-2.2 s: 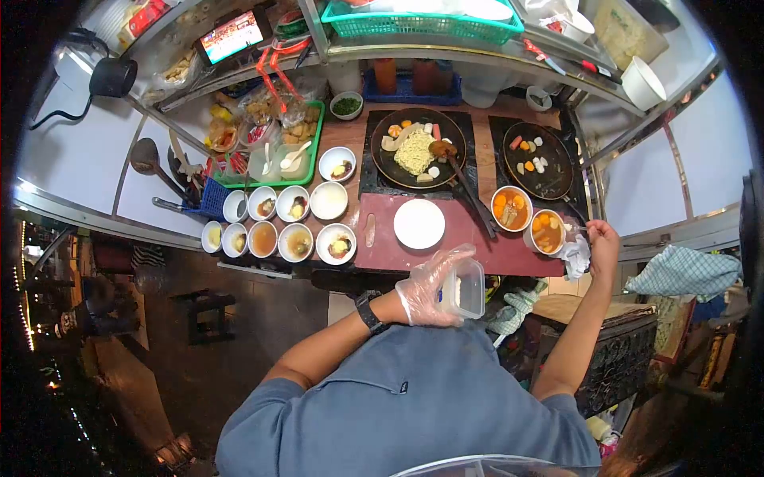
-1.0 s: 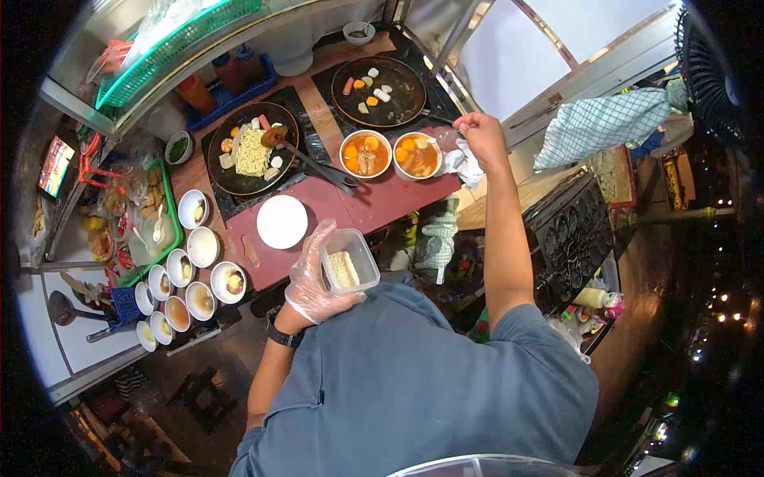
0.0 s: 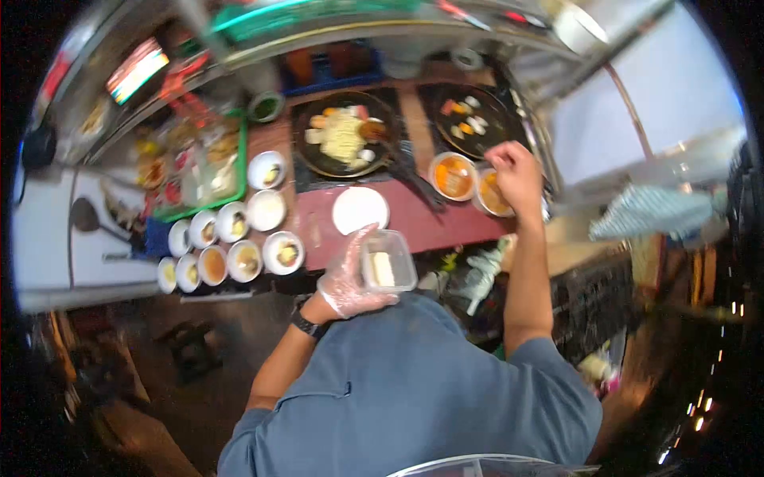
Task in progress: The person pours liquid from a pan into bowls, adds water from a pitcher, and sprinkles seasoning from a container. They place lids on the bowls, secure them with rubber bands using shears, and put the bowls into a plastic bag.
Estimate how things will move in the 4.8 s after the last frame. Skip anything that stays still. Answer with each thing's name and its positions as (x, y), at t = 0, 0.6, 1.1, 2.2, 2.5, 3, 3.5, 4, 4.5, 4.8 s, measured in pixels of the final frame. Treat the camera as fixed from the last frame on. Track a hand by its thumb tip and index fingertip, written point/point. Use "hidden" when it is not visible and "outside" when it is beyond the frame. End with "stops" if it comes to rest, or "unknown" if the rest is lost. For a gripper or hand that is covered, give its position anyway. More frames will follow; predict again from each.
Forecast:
clear plastic food container: (387, 261) (270, 132) (258, 136) stops
pinch of chopped scallions: hidden hidden hidden hidden (364, 132) (459, 168) (458, 179) hidden hidden hidden
left hand: (393, 298)/(374, 223) (280, 233)/(212, 191) (249, 306)/(208, 265) (258, 252)/(240, 221) (357, 141)/(354, 125) (452, 164)/(444, 160) (440, 157)/(434, 153) (277, 279)/(278, 273) (246, 303)/(244, 297) (288, 278)/(284, 272)
right hand: (490, 159)/(487, 157) (272, 114)/(273, 112) (254, 110)/(257, 109) (264, 90)/(265, 90) (371, 122)/(367, 119) (463, 169)/(460, 163) (466, 184)/(465, 176) (302, 112)/(305, 108) (272, 91)/(275, 89) (365, 75)/(363, 74)

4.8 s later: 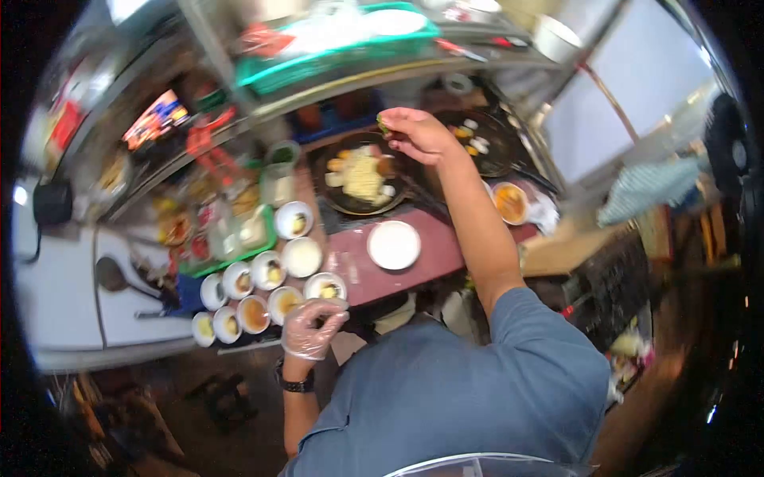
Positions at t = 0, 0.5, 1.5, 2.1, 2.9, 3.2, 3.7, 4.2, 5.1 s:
small red-handled knife: (458, 50) (458, 50) (458, 50) (448, 46) (480, 42) (534, 82) (542, 243) (491, 251) (486, 259)
pinch of chopped scallions: (383, 124) (515, 195) (511, 208) stops
left hand: (344, 312)/(339, 308) (451, 289)/(449, 285) (351, 290)/(350, 281) (426, 30)/(417, 25) (425, 39)/(403, 28) (422, 41)/(398, 24) (477, 161)/(481, 142) (481, 255)/(481, 233) (480, 260)/(482, 251)
right hand: (384, 118)/(381, 117) (519, 194)/(519, 192) (277, 149)/(285, 141) (472, 75)/(469, 46) (518, 59)/(497, 37) (569, 107)/(555, 81) (551, 237)/(545, 236) (505, 252)/(505, 252) (501, 262)/(500, 261)

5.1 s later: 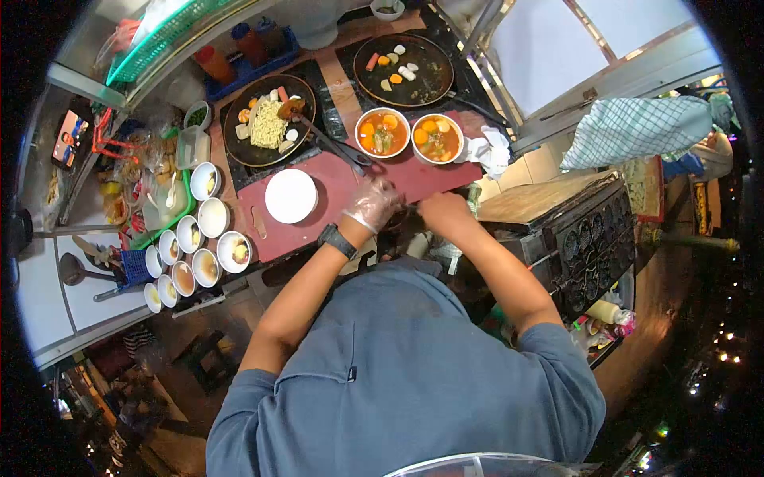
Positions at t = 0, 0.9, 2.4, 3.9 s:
small red-handled knife: (414, 205) (451, 219) (407, 229) (338, 274)
small peeled boiled egg: (386, 187) hidden (385, 129) (385, 129)
left hand: (397, 207)/(400, 197) (388, 132)/(389, 123) (75, 90)/(76, 87) (95, 49)/(95, 53)
right hand: (427, 210)/(427, 208) (452, 226)/(459, 229) (414, 234)/(425, 235) (349, 276)/(361, 276)

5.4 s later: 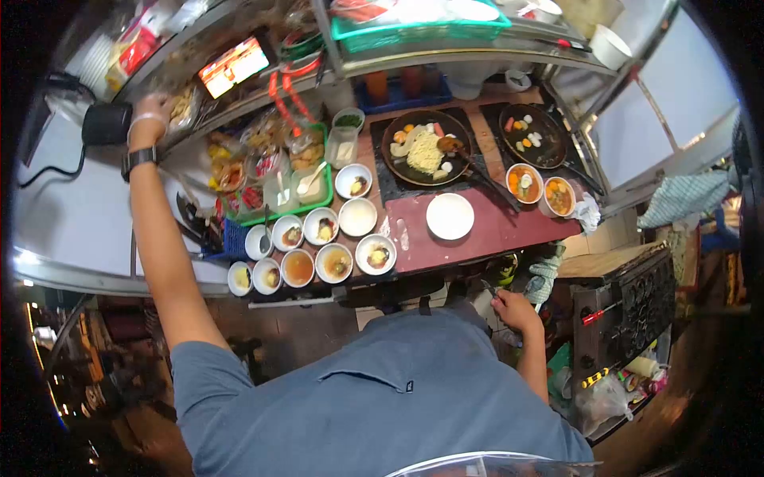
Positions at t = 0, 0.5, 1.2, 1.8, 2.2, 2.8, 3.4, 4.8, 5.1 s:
small red-handled knife: (493, 292) (507, 290) (509, 280) (512, 277) (544, 285) (531, 276) (512, 293) (537, 244) (527, 242)
pale chicken foot: hidden hidden hidden (430, 127) (495, 134) (539, 142) stops
left hand: (172, 97)/(169, 97) (152, 113)/(151, 113) (152, 104)/(155, 93) (426, 61)/(437, 43) (557, 130)/(558, 123) (464, 7)/outside (490, 12)/(475, 5) (522, 241)/(527, 225) (518, 242)/(523, 220)
right hand: (493, 297)/(500, 299) (508, 297)/(513, 299) (510, 286)/(514, 286) (516, 283)/(520, 283) (544, 290)/(548, 294) (532, 282)/(536, 285) (510, 298)/(515, 297) (544, 247)/(545, 248) (534, 243)/(535, 244)

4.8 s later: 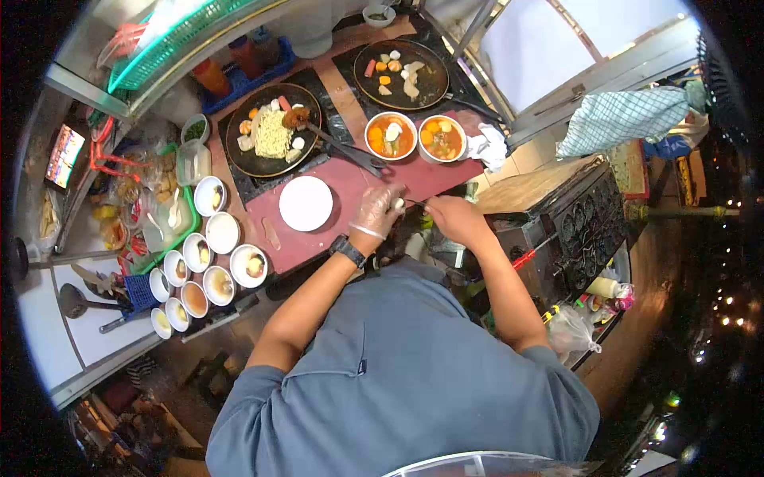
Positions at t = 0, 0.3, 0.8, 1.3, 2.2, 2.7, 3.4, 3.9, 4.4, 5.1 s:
small red-handled knife: (421, 204) (411, 203) (428, 207) (405, 205) (419, 196) (437, 208) (461, 228) (463, 224) (581, 182) outside
small peeled boiled egg: (398, 204) (396, 204) hidden hidden (392, 219) (407, 154) (444, 131) (444, 131) (438, 135) (438, 135)
left hand: (402, 205)/(402, 186) (399, 205)/(398, 180) (402, 209)/(402, 199) (398, 212)/(398, 194) (395, 223)/(390, 214) (413, 177)/(415, 158) (444, 122)/(448, 121) (439, 125)/(436, 128) (582, 142)/(570, 133) (569, 264)/(590, 198)
right hand: (430, 207)/(434, 206) (417, 204)/(422, 203) (426, 213)/(433, 211) (392, 215)/(393, 205) (404, 203)/(409, 202) (434, 209)/(438, 207) (467, 231)/(471, 230) (468, 227)/(470, 226) (592, 174)/(582, 172) outside

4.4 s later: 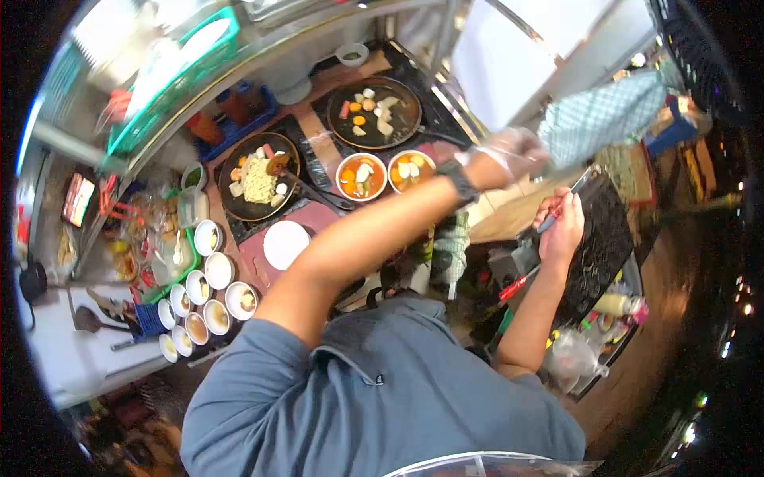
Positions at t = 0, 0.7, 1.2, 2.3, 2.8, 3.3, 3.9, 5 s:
small red-handled knife: (563, 200) (289, 20) (273, 25) hidden hidden (246, 43) stops
clear plastic bowl lid: hidden hidden hidden hidden hidden (80, 346) (184, 367) (266, 345)
clear plastic bowl lid: hidden hidden hidden hidden hidden (80, 345) (185, 367) (270, 346)
left hand: (547, 159)/(536, 152) (443, 318)/(444, 248) (78, 327)/(75, 318) unknown
right hand: (568, 192)/(556, 191) (286, 24)/(283, 11) (263, 30)/(267, 24) unknown

